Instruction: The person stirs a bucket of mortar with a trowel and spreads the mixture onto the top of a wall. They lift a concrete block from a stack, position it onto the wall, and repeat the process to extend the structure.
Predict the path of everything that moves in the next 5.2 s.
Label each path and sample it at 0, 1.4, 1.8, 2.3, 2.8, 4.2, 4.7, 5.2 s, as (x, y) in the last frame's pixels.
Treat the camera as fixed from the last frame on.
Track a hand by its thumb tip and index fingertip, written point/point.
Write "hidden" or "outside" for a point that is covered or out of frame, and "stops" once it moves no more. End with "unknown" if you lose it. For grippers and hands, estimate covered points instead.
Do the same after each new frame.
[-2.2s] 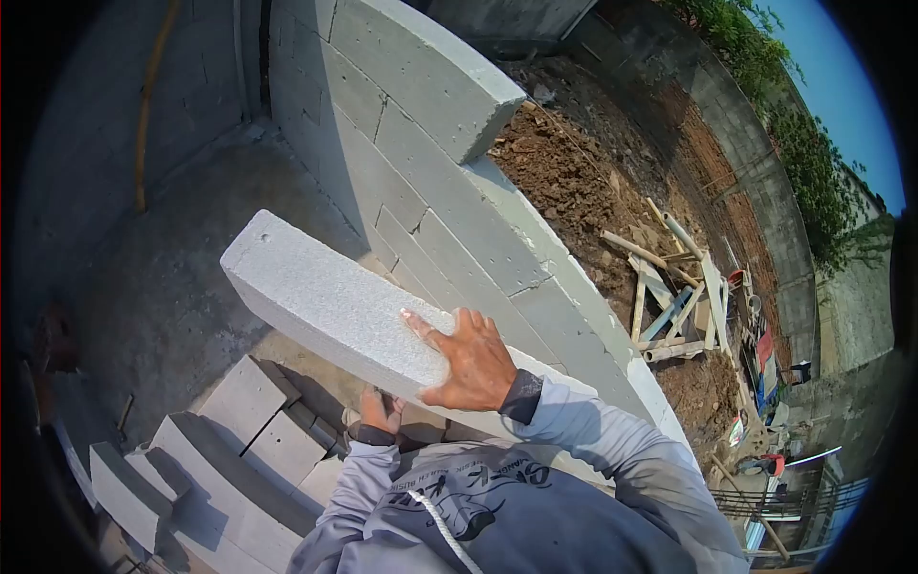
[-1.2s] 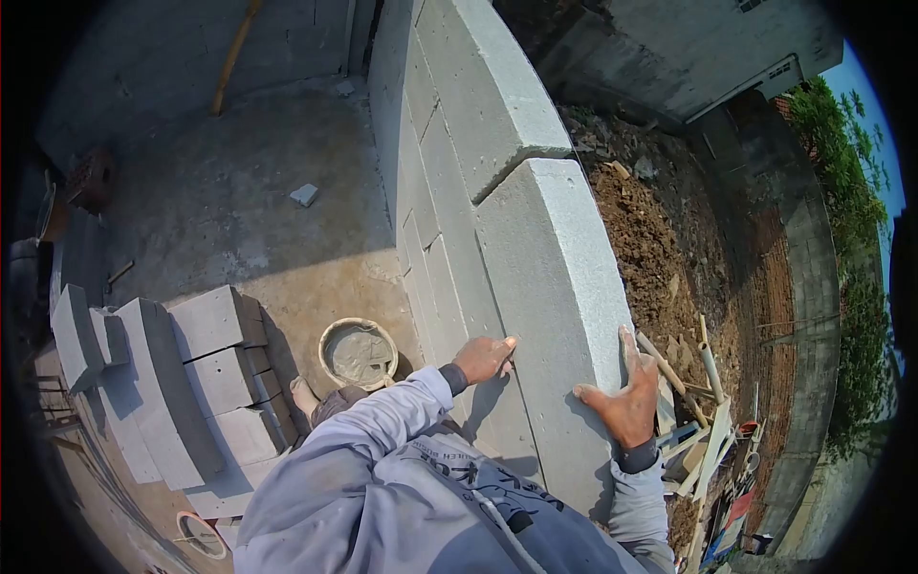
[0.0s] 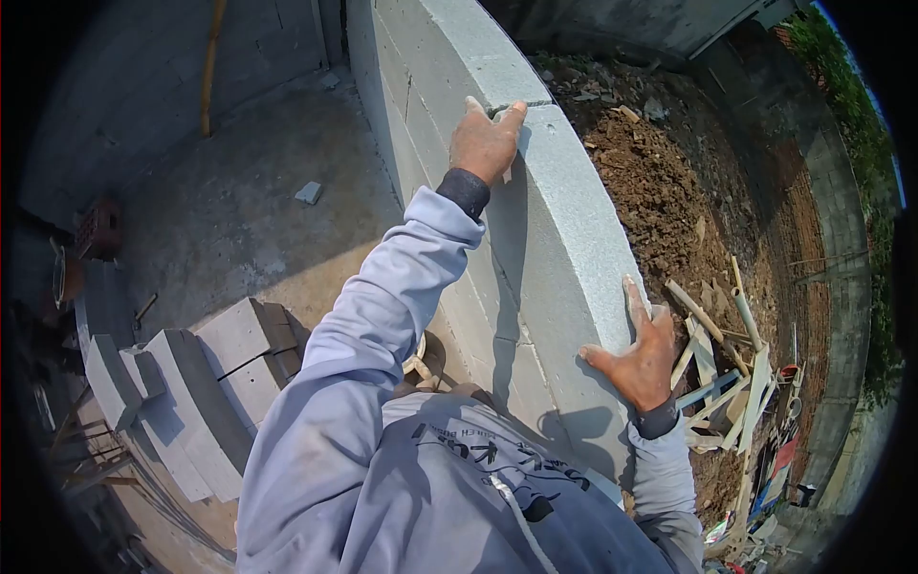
long light-gray concrete block: (562, 265) (583, 350) (566, 336) (573, 329) (573, 326) (564, 339) (573, 329) (593, 336)
left hand: (515, 111)/(464, 105) (483, 94)/(484, 88) (477, 87)/(458, 91) (482, 90)/(471, 104) (485, 92)/(480, 103) (474, 88)/(460, 94) (495, 95)/(468, 92) (547, 122)/(512, 83)
right hand: (592, 357)/(634, 281) (582, 492)/(627, 484) (568, 468)/(597, 443) (573, 465)/(586, 446) (568, 460)/(582, 441) (569, 456)/(580, 442) (567, 455)/(581, 440) (572, 452)/(590, 437)

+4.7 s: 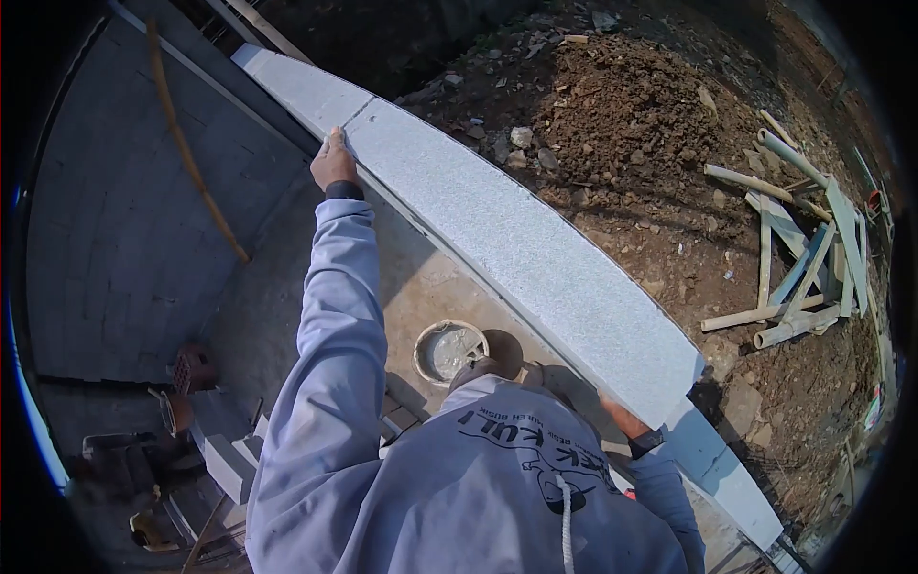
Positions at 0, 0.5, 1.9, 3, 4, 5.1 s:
long light-gray concrete block: (509, 258) (521, 249) (521, 257) (513, 255) (528, 255) (533, 260)
left hand: (335, 128)/(331, 136) (357, 121)/(327, 116) (370, 142)/(350, 125) (369, 142)/(352, 126) (370, 142)/(353, 121) (375, 424)/(372, 429)
right hand: (601, 395)/(612, 373) (605, 390)/(618, 366) (584, 436)/(617, 427) (727, 480)/(708, 462) (723, 412)/(704, 419) (480, 366)/(493, 349)

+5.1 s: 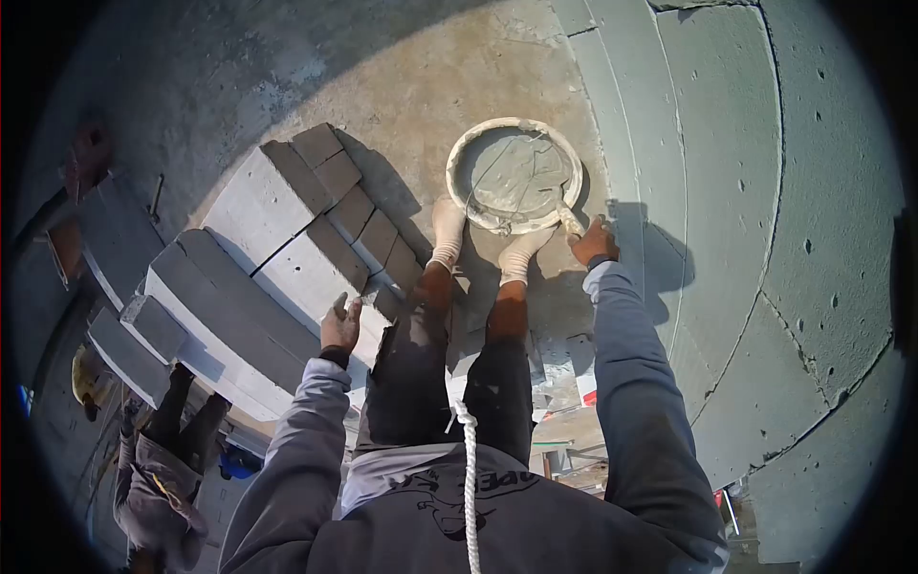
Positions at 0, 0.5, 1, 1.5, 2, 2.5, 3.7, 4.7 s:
mortar-covered trowel: (559, 205) (541, 204) (519, 194) (549, 246) (539, 273) (667, 564) (715, 530) (715, 516)
left hand: (359, 298)/(345, 293) (476, 226)/(459, 207) (467, 214)/(466, 214) (433, 327)/(423, 318) (423, 367)/(418, 357) (416, 372)/(415, 384) (580, 412)/(560, 411) (595, 403)/(577, 404)
right hand: (571, 239)/(597, 220) (565, 264)/(579, 249) (530, 219)/(541, 204) (556, 285)/(561, 271) (552, 308)/(561, 292) (637, 547)/(647, 521) (685, 518)/(696, 518) (681, 509)/(695, 511)

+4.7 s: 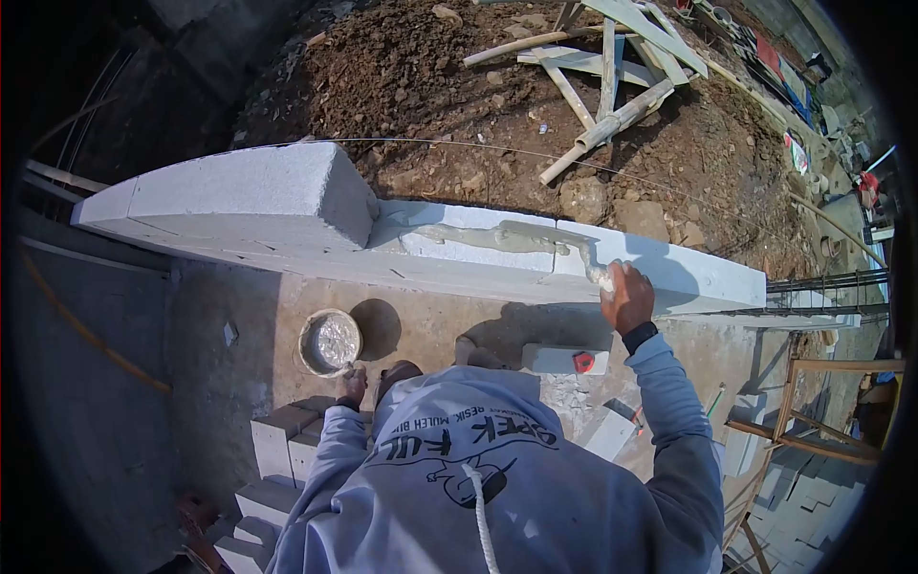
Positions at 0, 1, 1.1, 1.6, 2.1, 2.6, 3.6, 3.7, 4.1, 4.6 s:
mortar-covered trowel: (552, 241) (406, 265) (431, 262) (598, 289) (693, 287) (601, 327) (547, 267) (603, 268) (686, 323) (392, 334)
left hand: (360, 366)/(365, 378) (330, 352)/(335, 362) (327, 348)/(331, 359) (367, 325)/(367, 336) (370, 339)/(371, 345) (393, 323)/(391, 330) (397, 336)/(395, 344) (401, 327)/(401, 332) (374, 329)/(376, 338) (306, 376)/(312, 380)
right hand: (608, 293)/(613, 268) (403, 318)/(427, 317) (425, 318)/(449, 321) (584, 329)/(589, 337) (657, 326)/(673, 329) (573, 366)/(597, 356) (550, 329)/(552, 322) (603, 324)/(604, 321) (676, 357)/(671, 362) (408, 370)/(421, 360)

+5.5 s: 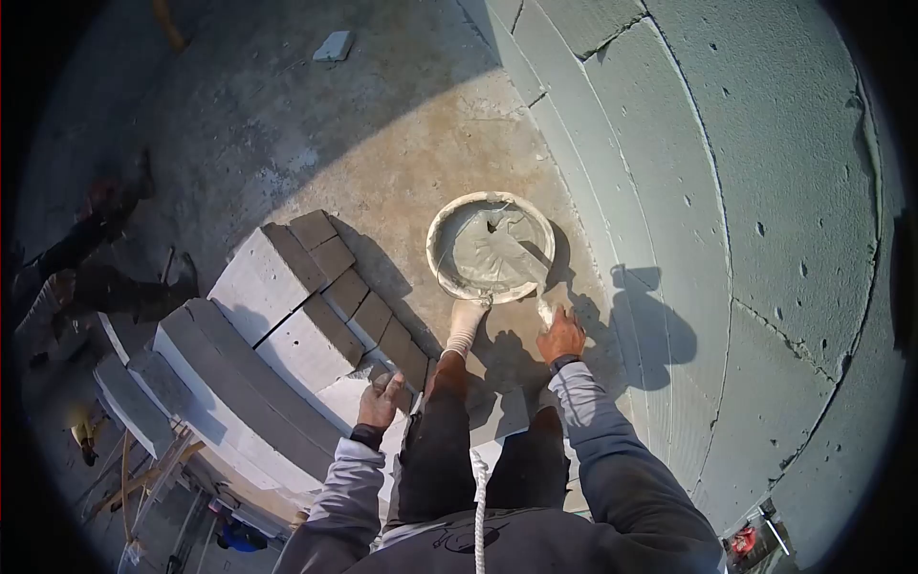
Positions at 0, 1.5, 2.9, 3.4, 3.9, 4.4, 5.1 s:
mortar-covered trowel: (528, 270) (720, 547) (702, 531) (672, 558) (708, 565) (729, 548) (753, 557)
left hand: (397, 379)/(401, 382) (640, 494)/(626, 489) (629, 486)/(615, 483) (653, 487)/(638, 484) (642, 480)/(628, 475) (586, 460)/(571, 460) (570, 427)/(553, 421)
right hand: (544, 328)/(558, 307) (698, 567)/(708, 566) (680, 543)/(686, 546) (651, 568)/(655, 569) outside (704, 568)/(696, 564) outside

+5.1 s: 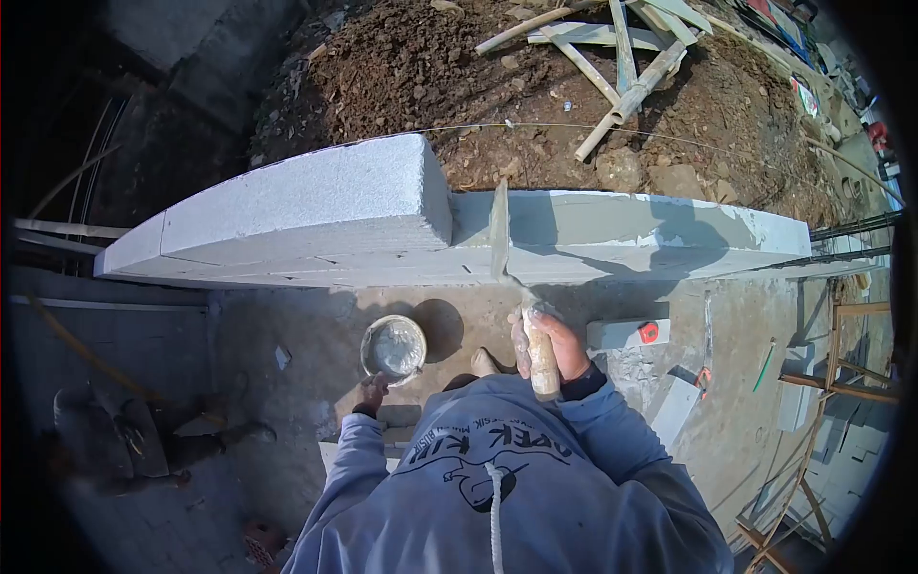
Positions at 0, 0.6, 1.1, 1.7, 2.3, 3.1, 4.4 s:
mortar-covered trowel: (505, 258) (498, 289) (487, 309) (475, 278) (401, 349) (388, 353) (440, 239)
left hand: (381, 372)/(385, 377) (378, 377)/(380, 385) (397, 385)/(399, 392) (371, 365)/(372, 368) (334, 388)/(339, 391) (357, 448)/(367, 453) (340, 374)/(340, 381)
right hand: (533, 310)/(511, 322) (509, 357)/(509, 344) (520, 362)/(516, 355) (505, 335)/(496, 342) (416, 387)/(429, 375) (401, 369)/(407, 363) (399, 319)/(431, 297)

